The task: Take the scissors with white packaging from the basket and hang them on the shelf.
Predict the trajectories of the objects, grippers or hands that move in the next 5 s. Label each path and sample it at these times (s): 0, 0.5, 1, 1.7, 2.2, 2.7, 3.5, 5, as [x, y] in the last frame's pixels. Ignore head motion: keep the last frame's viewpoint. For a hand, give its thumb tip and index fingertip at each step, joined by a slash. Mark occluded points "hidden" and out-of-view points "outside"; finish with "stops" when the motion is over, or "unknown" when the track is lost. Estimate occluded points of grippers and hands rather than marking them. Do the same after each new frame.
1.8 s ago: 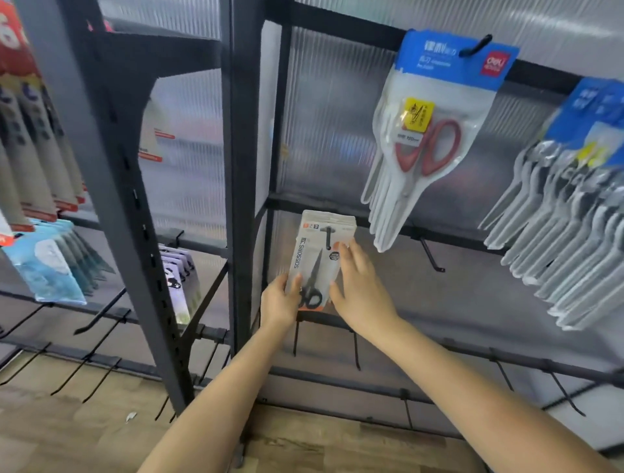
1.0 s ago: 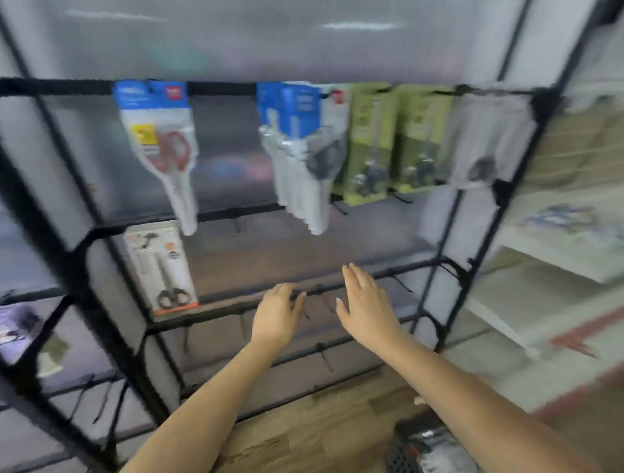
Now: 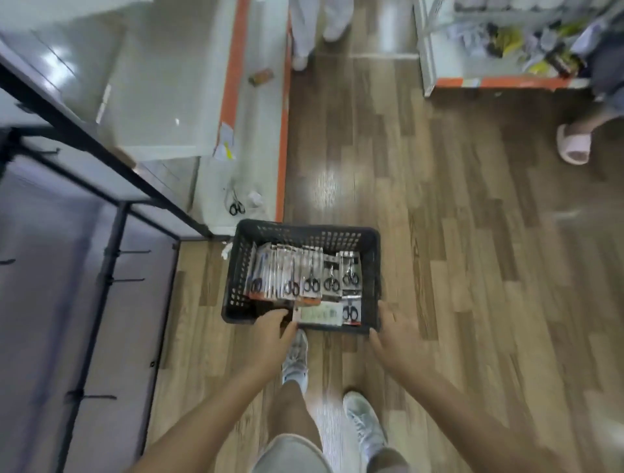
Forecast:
black scissors in white pack with gold badge: [291, 276] [291, 276] [291, 276] [288, 276] [283, 278] [270, 278] hidden hidden
black scissors in white pack with gold badge: [312, 273] [312, 273] [312, 273] [309, 279] [306, 283] [307, 286] outside hidden
left hand: [294, 317]/[295, 317] [273, 288]/[270, 288] [296, 271]/[284, 265] [289, 276]/[276, 265] [281, 276]/[275, 271] [265, 275]/[264, 273] outside unknown
right hand: [371, 325]/[376, 297] [335, 291]/[339, 277] [309, 275]/[317, 263] [300, 280]/[318, 265] [297, 277]/[316, 274] [309, 271]/[313, 268] outside unknown

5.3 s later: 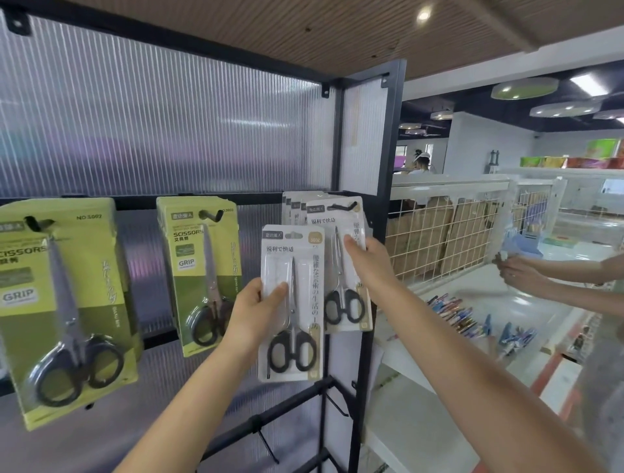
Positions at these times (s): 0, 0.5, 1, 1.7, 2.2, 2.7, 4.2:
black scissors in white pack with gold badge: [292, 302] [303, 305] [359, 310] [354, 270] [326, 259] [334, 255] [334, 255]
left hand: [283, 280]/[283, 287] [296, 282]/[297, 287] [345, 312]/[341, 313] [339, 290]/[328, 294] [314, 278]/[307, 284] [318, 268]/[314, 261] outside
right hand: [347, 233]/[343, 242] [358, 228]/[363, 228] [372, 241]/[375, 243] [361, 202]/[366, 196] [350, 207]/[354, 198] [385, 226]/[391, 208] outside

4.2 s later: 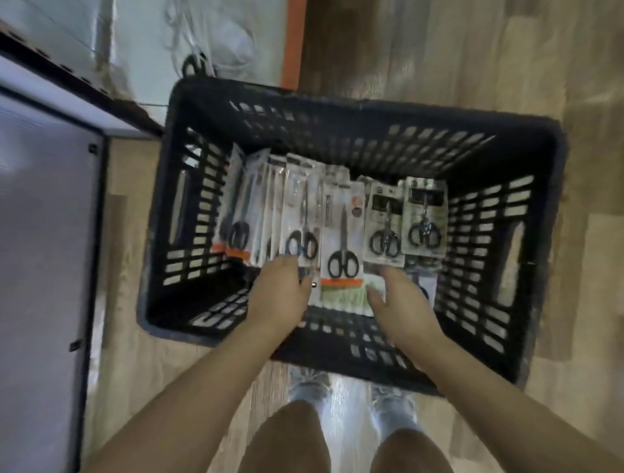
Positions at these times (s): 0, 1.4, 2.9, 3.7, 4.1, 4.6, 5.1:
black scissors in white pack with gold badge: [302, 216] [286, 220] hidden hidden hidden hidden hidden
black scissors in white pack with orange stripe: [342, 234] [334, 254] hidden hidden hidden hidden hidden
left hand: [308, 272]/[297, 268] [280, 216]/[278, 206] unknown
right hand: [368, 281]/[376, 260] [347, 227]/[348, 225] unknown

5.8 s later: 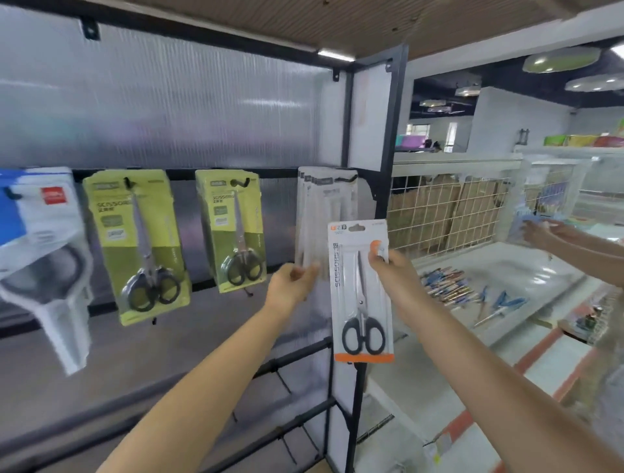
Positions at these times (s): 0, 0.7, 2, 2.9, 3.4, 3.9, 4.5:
black scissors in white pack with orange stripe: [361, 291] [119, 472] outside outside outside stops
left hand: [318, 264]/[309, 276] outside outside outside outside outside outside
right hand: [370, 246]/[367, 257] [91, 430]/[104, 398] outside outside outside/[50, 441] outside outside

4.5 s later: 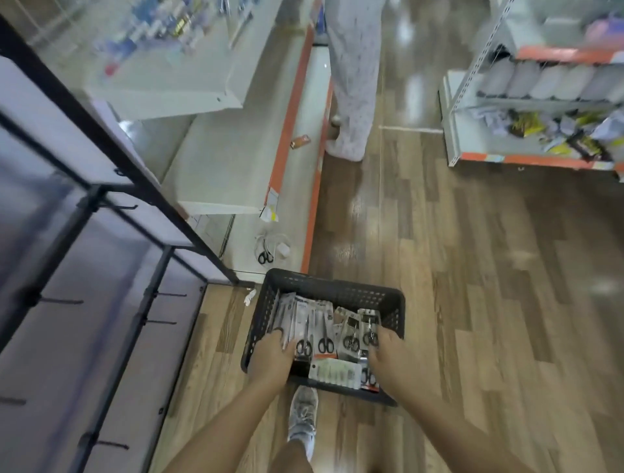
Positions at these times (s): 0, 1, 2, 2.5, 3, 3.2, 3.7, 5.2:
black scissors in white pack with gold badge: [303, 332] [303, 332] [291, 322] [231, 232] outside outside outside outside
black scissors in white pack with orange stripe: [325, 330] [325, 330] [321, 319] [293, 194] outside outside outside outside
left hand: [293, 336]/[288, 345] [311, 326]/[294, 319] [286, 310]/[286, 311] [211, 212]/[215, 231] outside outside unknown
right hand: [373, 344]/[372, 331] [319, 326]/[332, 317] [325, 303]/[325, 307] [287, 163]/[294, 184] outside outside outside outside

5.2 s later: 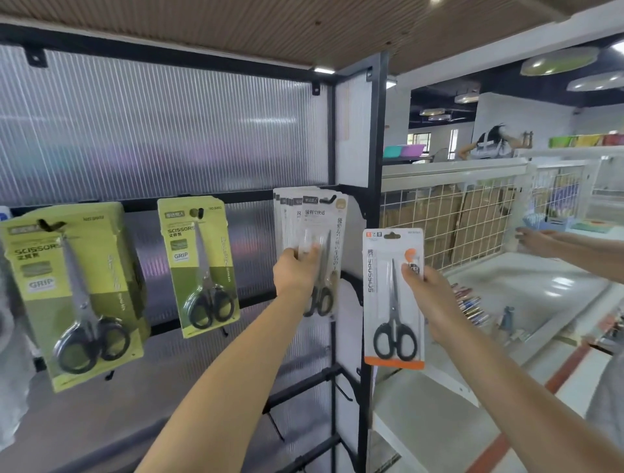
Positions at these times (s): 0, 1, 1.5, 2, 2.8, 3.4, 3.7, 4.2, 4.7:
black scissors in white pack with orange stripe: [394, 297] outside hidden outside outside outside outside hidden hidden
left hand: [314, 242]/[305, 258] outside outside outside outside outside outside outside outside
right hand: [401, 263]/[396, 275] outside outside outside outside outside outside outside outside

